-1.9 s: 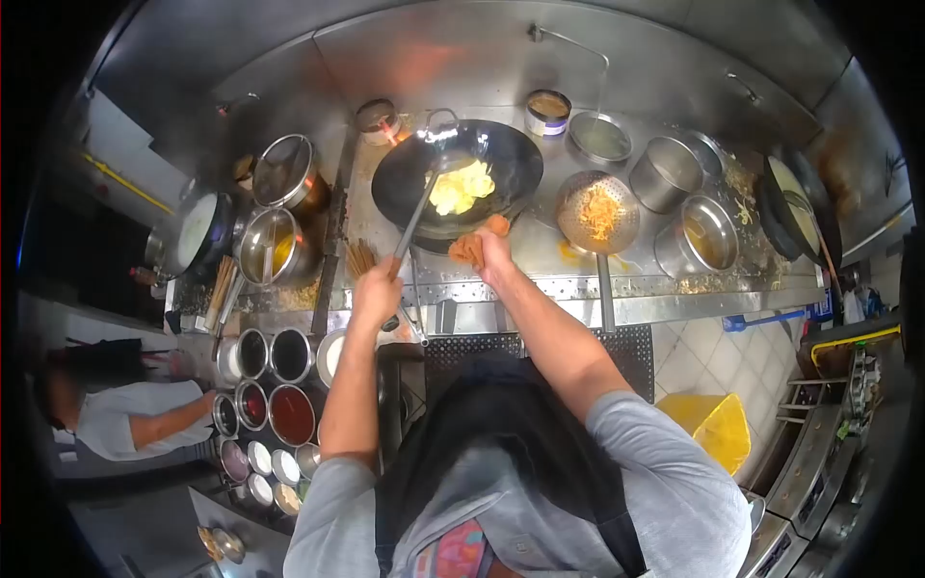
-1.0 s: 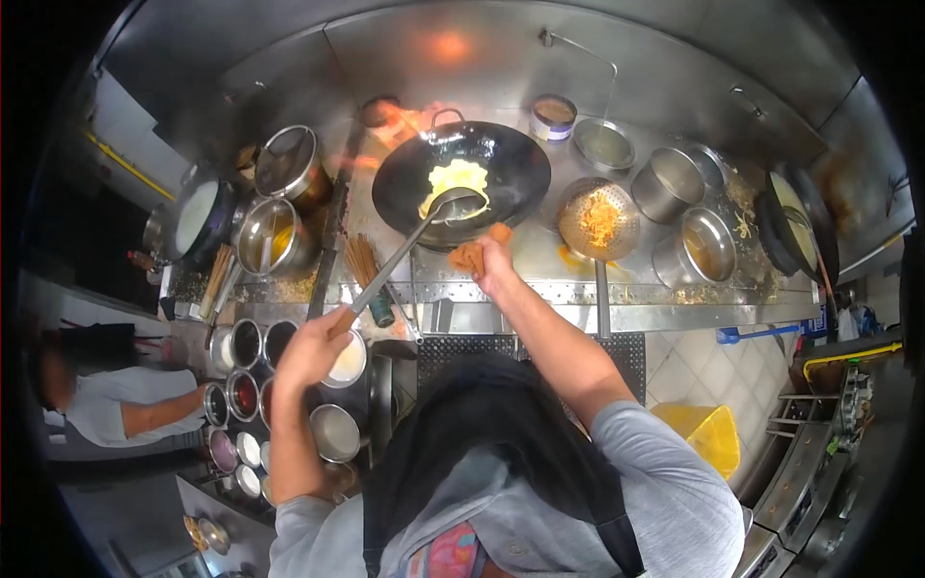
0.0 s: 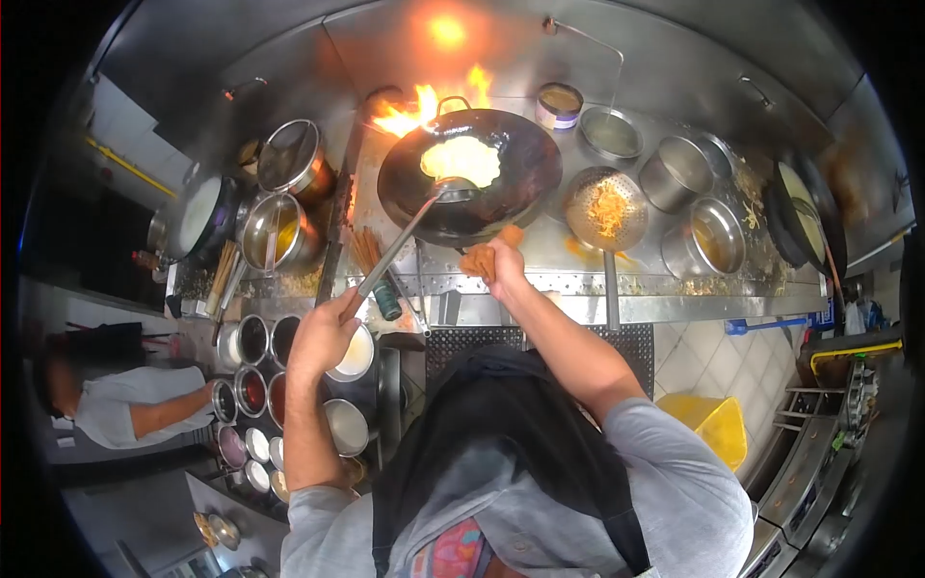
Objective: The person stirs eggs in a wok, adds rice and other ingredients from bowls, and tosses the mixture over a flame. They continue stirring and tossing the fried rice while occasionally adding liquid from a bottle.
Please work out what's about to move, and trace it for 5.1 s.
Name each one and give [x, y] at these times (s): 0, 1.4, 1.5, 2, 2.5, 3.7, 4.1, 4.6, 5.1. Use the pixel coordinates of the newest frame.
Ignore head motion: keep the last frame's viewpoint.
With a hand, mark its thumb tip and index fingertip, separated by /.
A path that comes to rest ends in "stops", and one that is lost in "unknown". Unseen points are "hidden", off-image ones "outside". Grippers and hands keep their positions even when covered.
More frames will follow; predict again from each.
long metal ladle with wooden handle: [403, 238] [596, 98] [612, 86] [691, 181] [696, 176] [397, 227] [383, 214] [403, 200] [406, 206]
orange cloth: [488, 254] [535, 303] stops
steel rice bowl: hidden hidden hidden outside outside [511, 131] [449, 135] [681, 151] [633, 565]
left hand: [360, 321]/[354, 287] [568, 137]/[565, 117] [584, 115]/[581, 98] [667, 234]/[670, 228] [680, 220]/[673, 227] [402, 315]/[403, 300] [395, 321]/[374, 299] [363, 253]/[377, 225] [375, 247]/[387, 215]
right hand: [485, 238]/[476, 243] [534, 318]/[557, 301] [538, 317]/[558, 300] [571, 513]/[571, 510] outside [543, 132]/[544, 138] [471, 128]/[468, 128] [697, 193]/[707, 186] [623, 573]/[620, 569]

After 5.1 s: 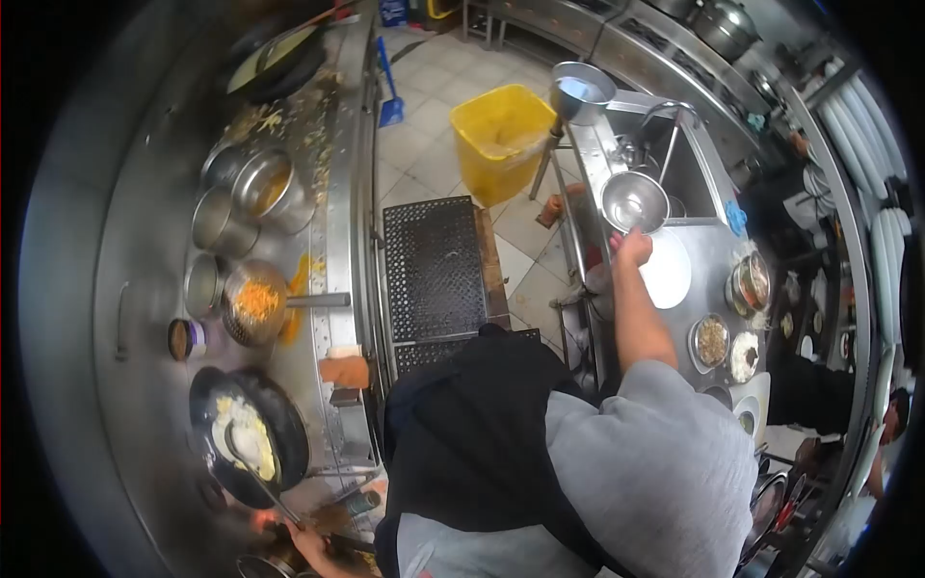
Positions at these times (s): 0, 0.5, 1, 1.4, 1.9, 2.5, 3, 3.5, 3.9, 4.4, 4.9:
long metal ladle with wooden handle: [272, 497] [246, 474] [250, 478] [257, 495] [261, 514] [263, 550] [278, 493] [267, 485] [249, 499] [266, 515] [271, 538]
small steel ingredient bowl: [708, 341] [708, 341] [712, 338] [713, 335] [394, 229] [152, 452] [298, 262] [701, 248] hidden hidden hidden
left hand: [309, 522]/[283, 511] [285, 509]/[274, 492] [290, 500]/[282, 485] [281, 525]/[275, 512] [321, 542]/[300, 541] outside [322, 517]/[296, 506] [295, 504]/[281, 493] [284, 501]/[260, 506] [329, 546]/[296, 539] outside/[308, 574]
right hand: [635, 228]/[630, 232] [687, 307]/[679, 306] [706, 348]/[698, 350] [709, 348]/[708, 346] [427, 234]/[435, 231] [172, 444]/[171, 445] [328, 271]/[337, 260] [703, 259]/[697, 256] [483, 146]/[479, 147] [275, 459]/[274, 452] [286, 465]/[285, 456]

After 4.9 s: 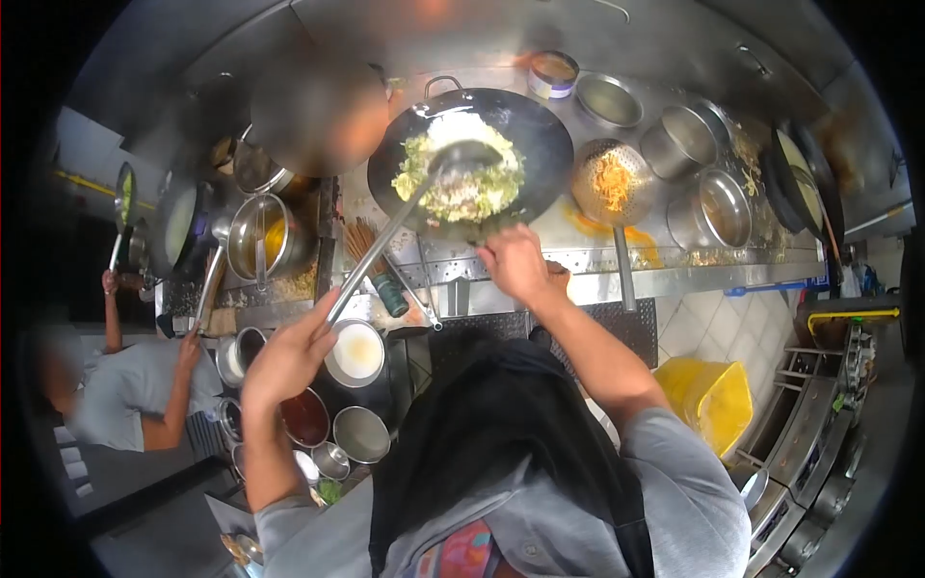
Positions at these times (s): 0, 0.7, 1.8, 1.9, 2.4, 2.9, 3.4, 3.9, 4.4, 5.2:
black wok: [470, 163] [465, 158] [464, 144] [464, 144] [467, 142] [471, 156] [484, 170] [465, 141] [466, 135] [476, 152]
long metal ladle with wooden handle: [387, 234] [425, 258] [452, 98] [442, 88] [426, 79] [421, 106] [446, 101] [450, 100] [439, 78] [421, 110]
left hand: [334, 339]/[335, 287] [381, 353]/[385, 308] [437, 40]/[434, 62] [422, 11]/[419, 31] [399, 22]/[400, 36] [389, 22]/[386, 35] [399, 17]/[400, 36] [429, 27]/[428, 45] [417, 22]/[420, 39] [390, 16]/[386, 32]
right hand: [478, 248]/[489, 247] [476, 236]/[485, 238] [479, 220]/[487, 220] [480, 222]/[488, 224] [480, 221]/[487, 223] [482, 246]/[492, 247] [505, 282]/[512, 282] [475, 217]/[484, 220] [477, 220]/[486, 224] [478, 238]/[488, 241]

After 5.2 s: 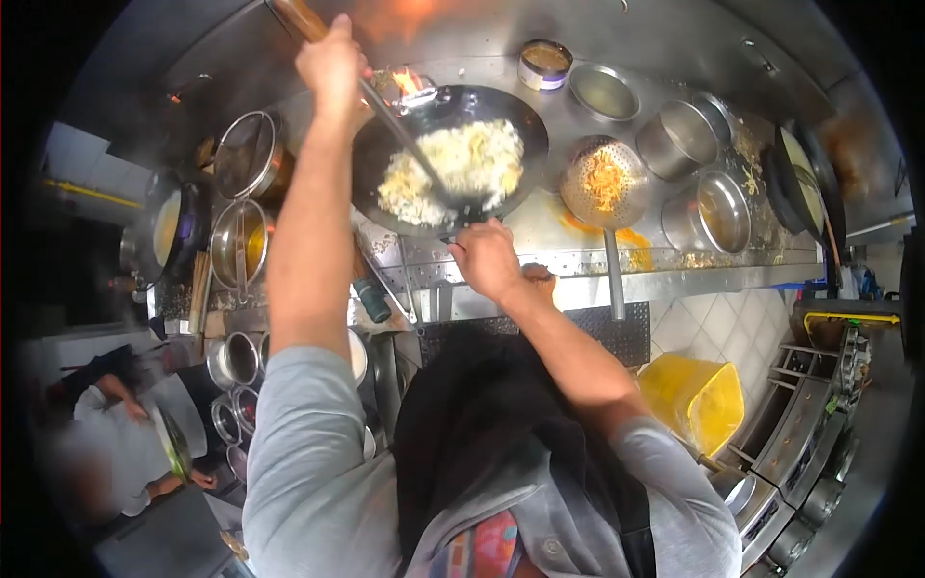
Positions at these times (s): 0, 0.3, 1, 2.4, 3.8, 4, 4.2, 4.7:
black wok: [451, 159] [459, 179] [460, 144] [454, 138] [447, 171] [455, 198] [458, 172] [470, 187]
long metal ladle with wooden handle: [387, 118] [368, 120] [422, 118] [410, 59] [383, 114] [358, 109] [408, 132] [385, 118]
orange cloth: [539, 280] [539, 280] [539, 280] [580, 285] [472, 267] [501, 309] [478, 260] [499, 289]
left hand: [350, 17]/[346, 35] [316, 12]/[319, 38] [401, 46]/[401, 66] outside/[387, 0] [332, 33]/[337, 50] [310, 16]/[315, 44] [373, 51]/[370, 64] [338, 43]/[347, 66]
right hand: [454, 251]/[465, 254] [479, 293]/[488, 289] [455, 230]/[466, 232] [587, 286]/[567, 268] [469, 260]/[460, 261] [495, 288]/[485, 284] [476, 247]/[462, 252] [494, 281]/[484, 281]

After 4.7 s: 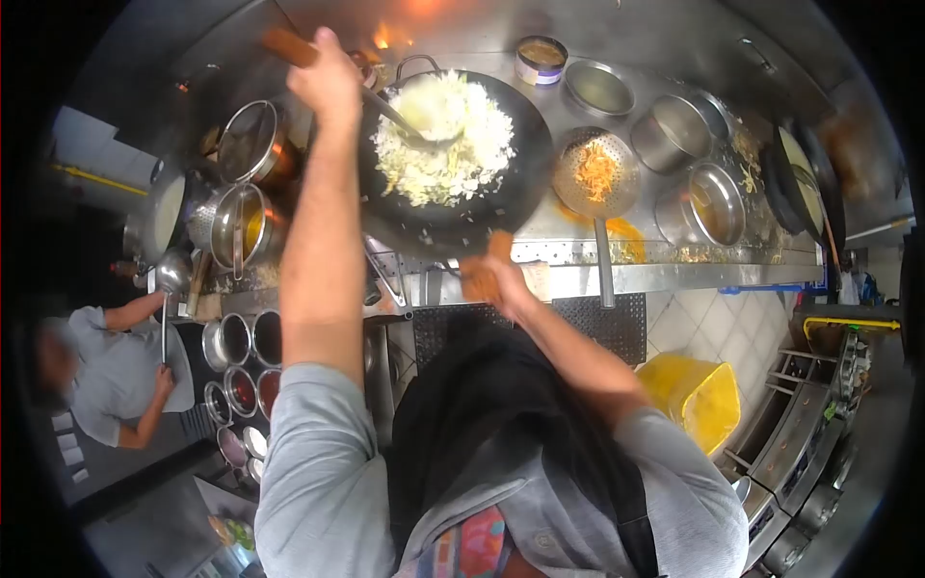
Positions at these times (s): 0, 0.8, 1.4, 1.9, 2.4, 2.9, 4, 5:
black wok: [451, 163] [435, 125] [432, 121] [436, 122] [435, 123] [437, 125] [437, 150] [450, 160]
long metal ladle with wooden handle: [373, 100] [386, 93] [411, 103] [397, 69] [377, 104] [394, 90] [366, 110] [377, 108]
orange cloth: [484, 270] [465, 208] [464, 206] [465, 207] [466, 206] [467, 205] [468, 233] [481, 269]
left hand: [332, 31]/[340, 53] [375, 17]/[371, 41] [391, 27]/[389, 44] outside/[368, 9] [330, 44]/[334, 59] outside/[372, 13] [329, 5]/[325, 27] [319, 43]/[327, 65]
right hand: [479, 261]/[469, 262] [463, 196]/[452, 203] [463, 193]/[452, 199] [463, 194]/[452, 200] [463, 194]/[451, 201] [462, 193]/[450, 201] [462, 220]/[456, 224] [479, 259]/[468, 257]

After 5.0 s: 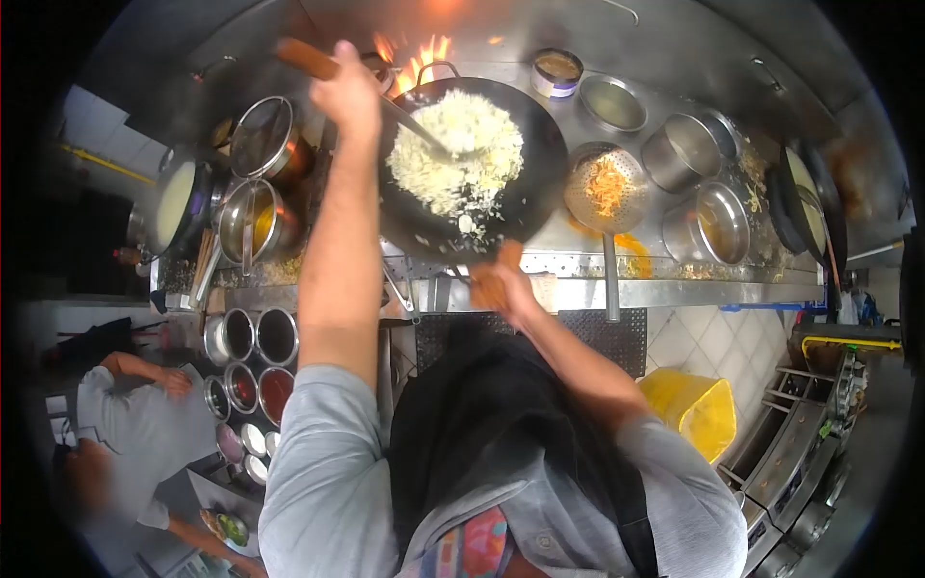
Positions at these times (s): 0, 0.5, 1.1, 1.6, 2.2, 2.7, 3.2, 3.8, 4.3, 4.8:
black wok: [467, 169] [467, 178] [445, 142] [451, 137] [451, 137] [451, 137] [451, 137] [451, 137] [451, 140] [463, 195]
long metal ladle with wooden handle: [396, 113] [425, 182] [447, 224] [447, 224] [447, 224] [447, 224] [447, 224] [447, 224] [383, 221] [405, 221]
orange cloth: [493, 279] [502, 292] [485, 212] [574, 298] [591, 313] [612, 334] [583, 313] [544, 270] [482, 216] [482, 310]
oil bottle with red cap: hidden hidden [334, 469] [328, 483] [339, 192] [339, 182] [341, 433] [335, 485] [353, 476] hidden
left hand: [348, 44]/[354, 66] [432, 205]/[419, 200] [405, 457]/[395, 464] [326, 461]/[317, 486] [344, 216]/[332, 179] [345, 206]/[332, 179] [348, 404]/[317, 424] [349, 460]/[334, 471] [365, 301]/[357, 265] [363, 316]/[362, 277]
right hand: [491, 268]/[480, 266] [501, 276]/[491, 274] [481, 192]/[474, 200] [574, 279]/[568, 282] [596, 299]/[586, 296] [619, 319]/[609, 318] [584, 288]/[565, 295] [551, 234]/[532, 253] [481, 205]/[476, 208] [481, 289]/[468, 287]

